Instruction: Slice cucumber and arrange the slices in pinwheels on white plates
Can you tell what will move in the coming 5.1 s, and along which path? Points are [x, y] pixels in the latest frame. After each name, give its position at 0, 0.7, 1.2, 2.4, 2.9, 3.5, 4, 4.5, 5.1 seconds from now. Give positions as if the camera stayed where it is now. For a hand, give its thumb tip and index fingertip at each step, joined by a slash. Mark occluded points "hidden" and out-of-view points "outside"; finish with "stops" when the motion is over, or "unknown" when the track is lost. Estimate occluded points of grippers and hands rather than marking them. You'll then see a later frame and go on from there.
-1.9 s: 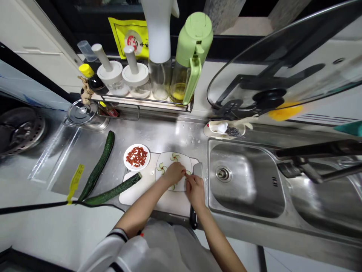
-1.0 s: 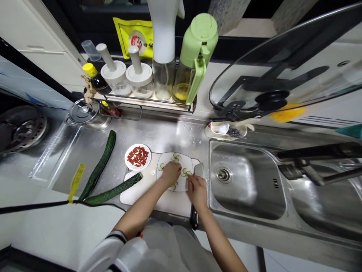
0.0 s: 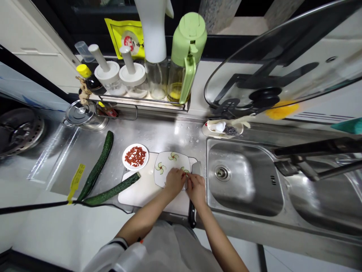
left hand: [185, 175]/[184, 176] [182, 174]/[183, 172] [182, 174]/[184, 173] [154, 172]/[156, 170] [138, 165]/[140, 163] [137, 167]/[139, 167] [166, 182]/[168, 182] stops
right hand: [190, 180]/[186, 173] [188, 178]/[184, 172] [188, 179]/[184, 172] [182, 183]/[178, 178] [174, 185]/[170, 181] [175, 185]/[171, 182] [178, 187]/[175, 184] [175, 188]/[170, 183] [175, 188]/[170, 182]

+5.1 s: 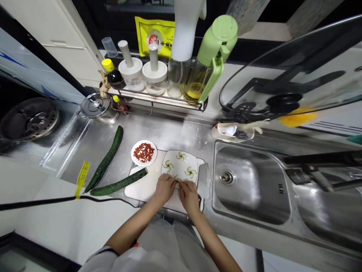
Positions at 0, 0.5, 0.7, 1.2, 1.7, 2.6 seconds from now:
white plate with cucumber pinwheels: [180, 169] [180, 169] [180, 169] [180, 169] [179, 170] [188, 184]
left hand: [174, 182]/[176, 182] [173, 182]/[176, 181] [172, 181]/[175, 180] [162, 179]/[158, 171] [167, 179]/[165, 172] [172, 197]/[167, 188]
right hand: [182, 187]/[177, 180] [184, 186]/[180, 181] [186, 187]/[182, 181] [195, 186]/[198, 176] [194, 181]/[192, 179] [200, 201]/[206, 187]

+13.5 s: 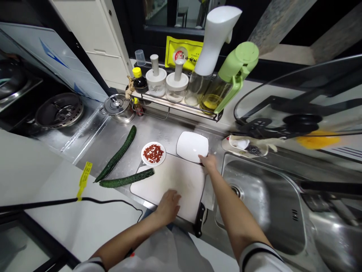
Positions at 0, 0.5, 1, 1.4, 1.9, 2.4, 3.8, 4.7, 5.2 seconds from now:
black-handled kitchen knife: [204, 204] [204, 204] [204, 204] [210, 204] [212, 205] [223, 207] [197, 199] [198, 208] [199, 206]
cucumber with a cut end: [127, 181] [127, 181] [127, 181] [127, 181] [127, 181] [132, 181] [164, 190] stops

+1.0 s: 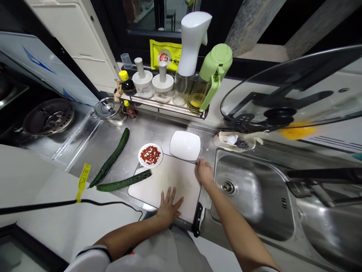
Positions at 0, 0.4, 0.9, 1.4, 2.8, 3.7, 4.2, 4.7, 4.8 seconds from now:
black-handled kitchen knife: [202, 202] [204, 200] [205, 200] [215, 201] [191, 195] [193, 204] [193, 202] [191, 200] [190, 199]
cucumber with a cut end: [125, 183] [125, 183] [125, 183] [126, 183] [158, 189] stops
right hand: [199, 164]/[201, 164] [200, 200]/[206, 199] [202, 202]/[205, 198] [208, 212]/[214, 203] [200, 217]/[192, 204] [205, 230]/[194, 215] [205, 227]/[193, 215] [201, 221]/[191, 212] [200, 219]/[191, 211]

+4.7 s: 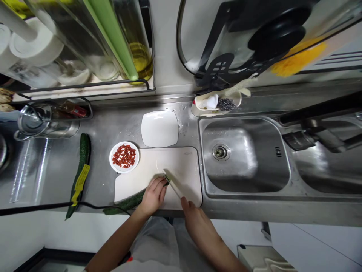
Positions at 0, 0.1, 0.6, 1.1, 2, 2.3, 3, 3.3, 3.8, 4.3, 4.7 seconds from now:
black-handled kitchen knife: [178, 193] [178, 192] [173, 185] [176, 183] [181, 199] [179, 195] [175, 188] [172, 183] [176, 187] [180, 198] [180, 197]
right hand: [194, 213]/[183, 204] [192, 211]/[182, 203] [182, 198]/[177, 193] [186, 201]/[179, 193] [197, 221]/[186, 208] [196, 217]/[184, 205] [185, 204]/[179, 198] [181, 198]/[175, 191] [188, 206]/[180, 197] [196, 220]/[185, 207] [196, 217]/[184, 206]

